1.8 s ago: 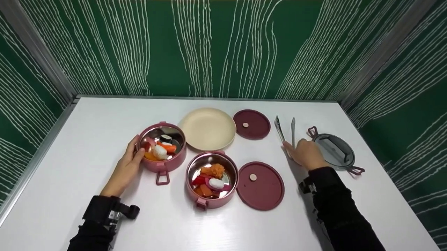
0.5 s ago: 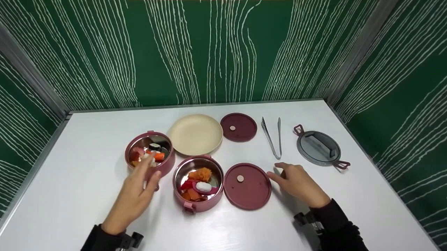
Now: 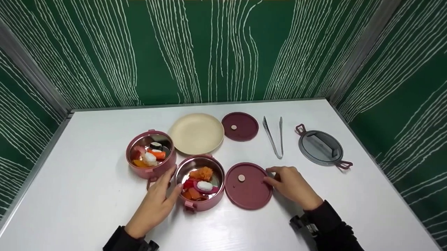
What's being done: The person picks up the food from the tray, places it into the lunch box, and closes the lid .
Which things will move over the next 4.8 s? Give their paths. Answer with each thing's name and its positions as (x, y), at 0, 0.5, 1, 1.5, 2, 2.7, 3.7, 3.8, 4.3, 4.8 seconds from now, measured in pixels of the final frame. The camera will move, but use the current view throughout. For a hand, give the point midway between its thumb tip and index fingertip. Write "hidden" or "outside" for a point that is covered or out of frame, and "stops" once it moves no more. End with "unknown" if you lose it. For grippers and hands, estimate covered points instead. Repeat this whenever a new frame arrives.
maroon lunch box bowl with small side tabs: (200, 183) (199, 183) (199, 183) (199, 183) (200, 183) (202, 183) (206, 183) (206, 182) (211, 183) (210, 183)
round maroon lid with cream valve: (249, 185) (249, 185) (249, 185) (251, 186) (253, 187) (257, 179) (234, 178) (231, 176) (214, 176) (211, 176)
left hand: (187, 173) (188, 174) (187, 174) (187, 174) (188, 174) (190, 171) (201, 159) (200, 159) (203, 177) (202, 177)
right hand: (273, 173) (272, 173) (273, 174) (277, 177) (279, 177) (284, 168) (260, 165) (257, 164) (241, 162) (238, 161)

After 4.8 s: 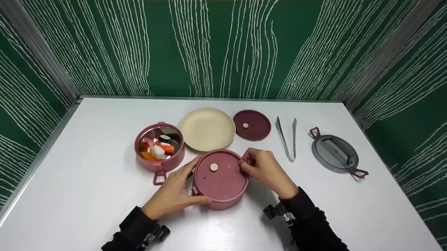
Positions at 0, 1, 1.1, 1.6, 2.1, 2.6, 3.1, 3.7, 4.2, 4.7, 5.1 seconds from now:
left hand: (213, 176) (212, 176) (213, 177) (210, 175) (214, 174) (225, 174) stops
right hand: (251, 162) (241, 156) (238, 159) (239, 163) (244, 168) (242, 173) (241, 173) stops

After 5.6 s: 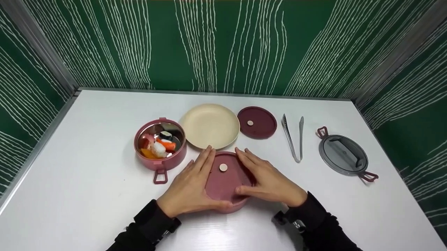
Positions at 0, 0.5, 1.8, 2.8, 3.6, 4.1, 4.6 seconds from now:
left hand: (230, 175) (225, 167) (157, 126) (147, 135) stops
right hand: (246, 167) (269, 147) (276, 137) (278, 135) (281, 133) (284, 132) (282, 126)

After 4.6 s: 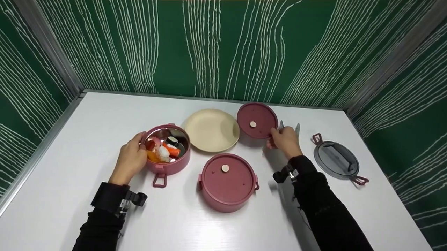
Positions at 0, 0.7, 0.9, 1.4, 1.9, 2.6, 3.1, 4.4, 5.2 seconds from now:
maroon lunch box bowl with loop latches: (166, 150) (169, 153) (170, 156) stops
round maroon lid with cream valve: (257, 121) (220, 122) (210, 126) (187, 138) (175, 146) (171, 149) stops
left hand: (154, 137) (158, 137) (161, 138) (160, 127) (177, 146) (173, 148) stops
right hand: (280, 131) (249, 127) (241, 129) (218, 130) (203, 135) (198, 137) (190, 135) (190, 145) unknown

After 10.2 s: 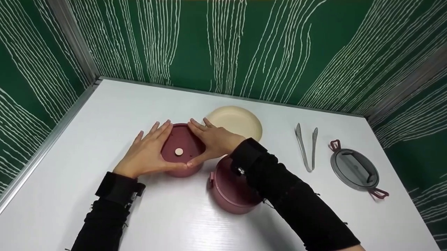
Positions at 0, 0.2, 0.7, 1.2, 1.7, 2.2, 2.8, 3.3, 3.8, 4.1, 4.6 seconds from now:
maroon lunch box bowl with loop latches: (182, 152) (181, 152) (182, 152) (182, 152) (182, 152) (181, 152) (181, 151) (180, 149) (181, 142) (185, 140) (198, 140)
round maroon lid with cream valve: (181, 146) (181, 146) (181, 146) (182, 146) (181, 146) (181, 145) (180, 145) (179, 142) (180, 135) (183, 133) (197, 132)
right hand: (197, 142) (197, 141) (197, 141) (198, 141) (199, 141) (208, 146) (209, 151) (207, 146) (206, 134) (210, 130) (225, 130)

